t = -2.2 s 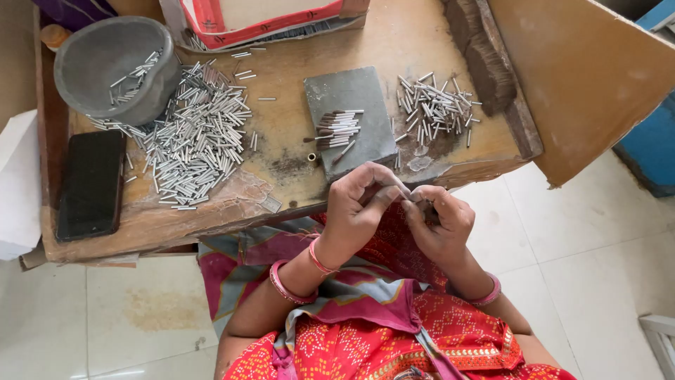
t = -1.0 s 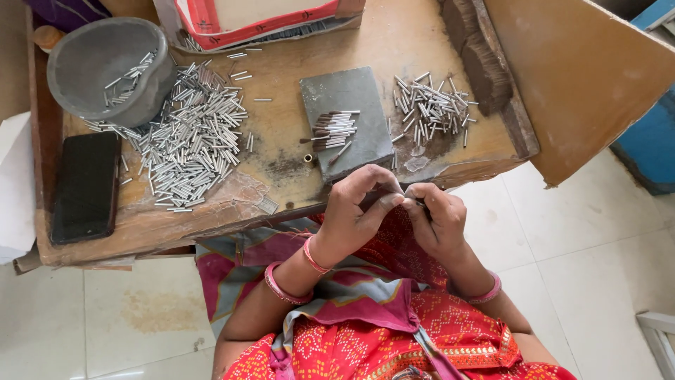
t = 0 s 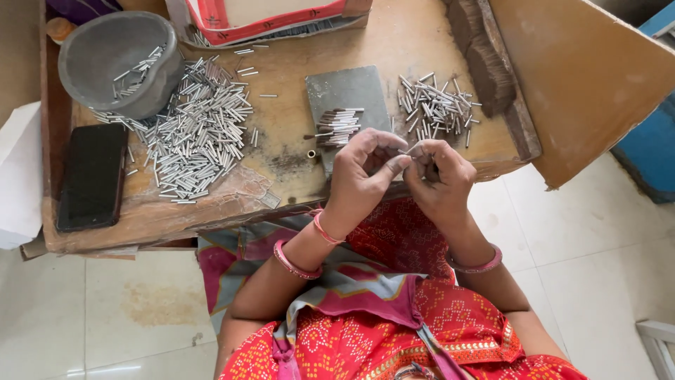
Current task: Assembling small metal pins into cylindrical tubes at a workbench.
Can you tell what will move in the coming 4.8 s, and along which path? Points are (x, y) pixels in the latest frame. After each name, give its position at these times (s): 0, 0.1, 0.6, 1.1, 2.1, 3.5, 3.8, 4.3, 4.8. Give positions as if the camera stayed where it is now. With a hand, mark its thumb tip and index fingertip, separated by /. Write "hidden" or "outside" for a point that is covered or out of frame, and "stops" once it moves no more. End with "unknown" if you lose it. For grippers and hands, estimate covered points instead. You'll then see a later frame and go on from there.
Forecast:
small silver tube with bristles: (407, 152) (410, 147) (431, 159) (394, 154) (410, 191) (407, 212) (413, 210) (412, 204) (349, 120)
thin metal pin tool: hidden hidden (471, 113) (403, 163) hidden (434, 243) hidden hidden hidden
left hand: (406, 160)/(399, 141) (408, 149)/(405, 146) (422, 163)/(419, 161) (387, 147)/(385, 145) (400, 185)/(403, 182) (404, 205)/(397, 205) (409, 212)/(395, 206) (406, 202)/(398, 194) (355, 123)/(349, 117)
right hand: (411, 156)/(418, 150) (410, 151)/(419, 144) (467, 119)/(455, 118) (404, 162)/(405, 130) (416, 196)/(424, 192) (408, 218)/(415, 216) (411, 213)/(417, 209) (413, 208)/(415, 203) (410, 161)/(413, 155)

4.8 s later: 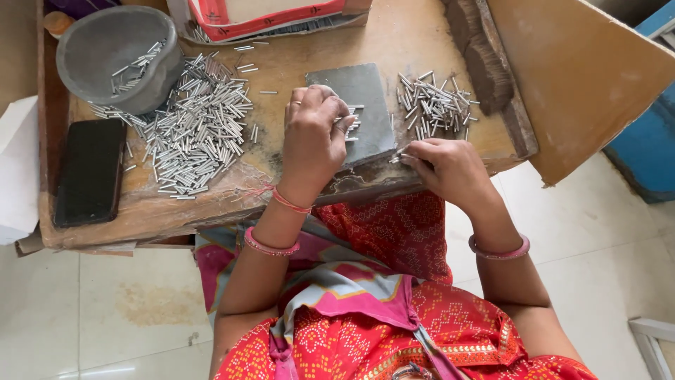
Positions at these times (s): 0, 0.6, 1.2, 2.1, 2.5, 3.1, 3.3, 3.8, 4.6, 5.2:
small silver tube with bristles: (403, 155) (428, 148) (429, 157) (405, 172) (413, 183) (411, 188) (417, 188) (412, 186) hidden hidden
small silver tube with bristles: hidden hidden hidden (409, 157) (409, 157) (409, 157) (409, 157) (409, 157) (419, 174) (394, 172)
thin metal pin tool: hidden hidden (473, 118) (445, 175) (444, 173) (437, 217) (438, 204) (439, 171) hidden hidden
left hand: (351, 121)/(345, 116) (423, 150)/(418, 141) (424, 164)/(421, 164) (390, 161)/(388, 156) (404, 179)/(406, 174) (404, 180)/(406, 178) (414, 189)/(400, 187) (407, 187)/(398, 180) (411, 178)/(403, 163) (389, 165)/(383, 161)
right hand: (406, 160)/(409, 154) (426, 151)/(434, 145) (470, 126)/(453, 124) (410, 181)/(407, 167) (419, 187)/(425, 187) (414, 195)/(421, 192) (414, 194)/(424, 187) (419, 186)/(421, 182) (417, 175)/(423, 168) (402, 175)/(396, 158)

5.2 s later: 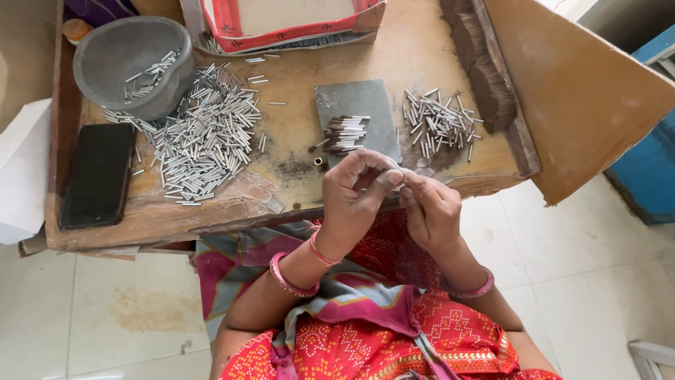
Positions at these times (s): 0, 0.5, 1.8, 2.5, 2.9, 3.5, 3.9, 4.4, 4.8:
small silver tube with bristles: (401, 182) (405, 194) (412, 188) (418, 197) (413, 199) (406, 192) (356, 142) hidden hidden
small silver tube with bristles: hidden hidden hidden hidden hidden hidden (419, 144) (424, 140) (445, 174)
left hand: (396, 175)/(390, 171) (397, 187)/(394, 188) (399, 188)/(401, 181) (407, 197)/(406, 190) (408, 203)/(405, 199) (399, 196)/(397, 191) (353, 148)/(353, 135) (421, 141)/(419, 138) (440, 178)/(437, 177)
right hand: (408, 185)/(402, 168) (401, 200)/(399, 165) (418, 196)/(423, 195) (418, 199)/(423, 197) (410, 214)/(419, 203) (425, 188)/(427, 189) (422, 147)/(427, 141) (430, 142)/(436, 139) (478, 137)/(468, 119)

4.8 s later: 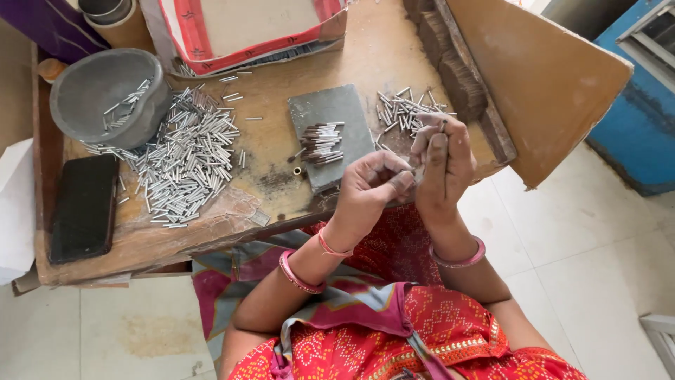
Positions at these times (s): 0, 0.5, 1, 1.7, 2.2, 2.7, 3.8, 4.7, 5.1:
small silver tube with bristles: (415, 172) (379, 166) (382, 184) (391, 194) (392, 199) (389, 210) (356, 176) hidden hidden
small silver tube with bristles: hidden hidden hidden hidden hidden hidden hidden (387, 152) (389, 172)
left hand: (410, 177)/(407, 175) (369, 158)/(368, 154) (369, 181)/(369, 178) (381, 193)/(383, 187) (385, 199)/(385, 191) (386, 203)/(385, 200) (351, 181)/(350, 179) (377, 145)/(376, 145) (382, 163)/(379, 160)
right hand: (438, 134)/(426, 118) (391, 173)/(386, 150) (398, 198)/(389, 181) (393, 198)/(399, 195) (391, 203)/(398, 201) (393, 215)/(399, 211) (394, 157)/(400, 149) (407, 169)/(394, 150) (398, 177)/(394, 146)

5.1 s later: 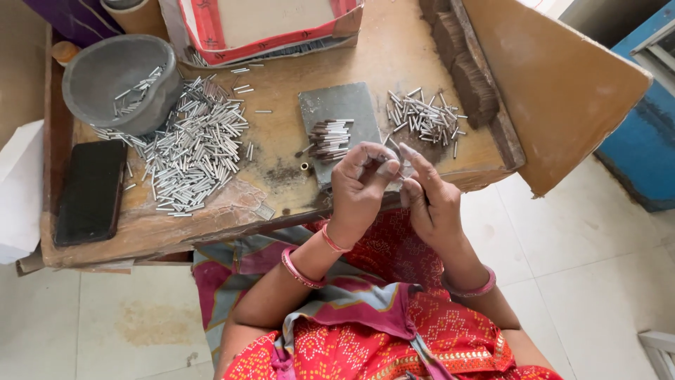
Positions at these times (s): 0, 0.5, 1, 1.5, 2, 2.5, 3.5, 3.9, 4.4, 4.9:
small silver tube with bristles: (401, 171) (403, 186) (406, 192) (400, 202) (405, 200) (353, 149) hidden hidden hidden hidden
small silver tube with bristles: hidden hidden hidden hidden hidden hidden (400, 177) (388, 179) (401, 192) (370, 192)
left hand: (394, 162)/(391, 159) (395, 185)/(398, 179) (399, 189)/(400, 185) (397, 193)/(397, 194) (401, 193)/(393, 189) (352, 151)/(347, 148) (395, 179)/(389, 173) (383, 175)/(376, 171) (395, 196)/(391, 190) (368, 191)/(364, 189)
right hand: (409, 177)/(407, 145) (406, 191)/(413, 188) (403, 197)/(407, 194) (403, 210)/(407, 208) (407, 205)/(411, 200) (404, 151)/(410, 141) (413, 176)/(406, 167) (398, 191)/(395, 162) (399, 197)/(403, 192) (402, 198)/(404, 187)

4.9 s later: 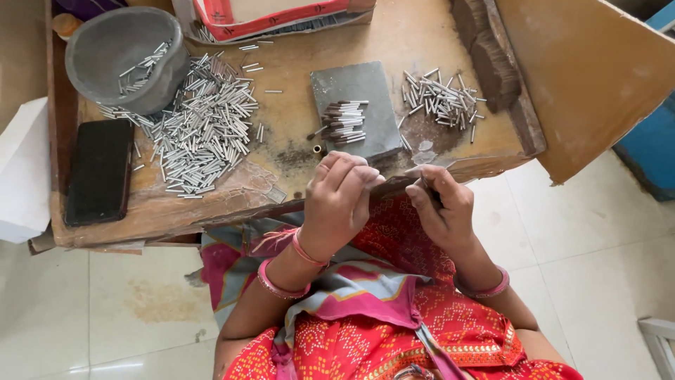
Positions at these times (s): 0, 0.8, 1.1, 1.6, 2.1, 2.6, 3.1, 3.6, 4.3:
small silver tube with bristles: (380, 177) (390, 181) (395, 195) (404, 192) (400, 197) (402, 202) (406, 204) (406, 200) (350, 106)
thin metal pin tool: (441, 169) hidden hidden (453, 192) hidden hidden hidden hidden hidden
left hand: (377, 177)/(374, 175) (383, 177)/(381, 176) (389, 188)/(385, 189) (395, 187)/(390, 183) (392, 187)/(391, 188) (396, 189)/(398, 190) (401, 197)/(403, 197) (399, 196)/(396, 191) (349, 123)/(349, 117)
right hand: (412, 184)/(415, 172) (403, 195)/(396, 174) (397, 201)/(393, 171) (407, 200)/(409, 189) (404, 204)/(413, 198) (401, 207)/(407, 202) (404, 212)/(411, 205) (407, 207)/(415, 203) (417, 149)/(423, 145)

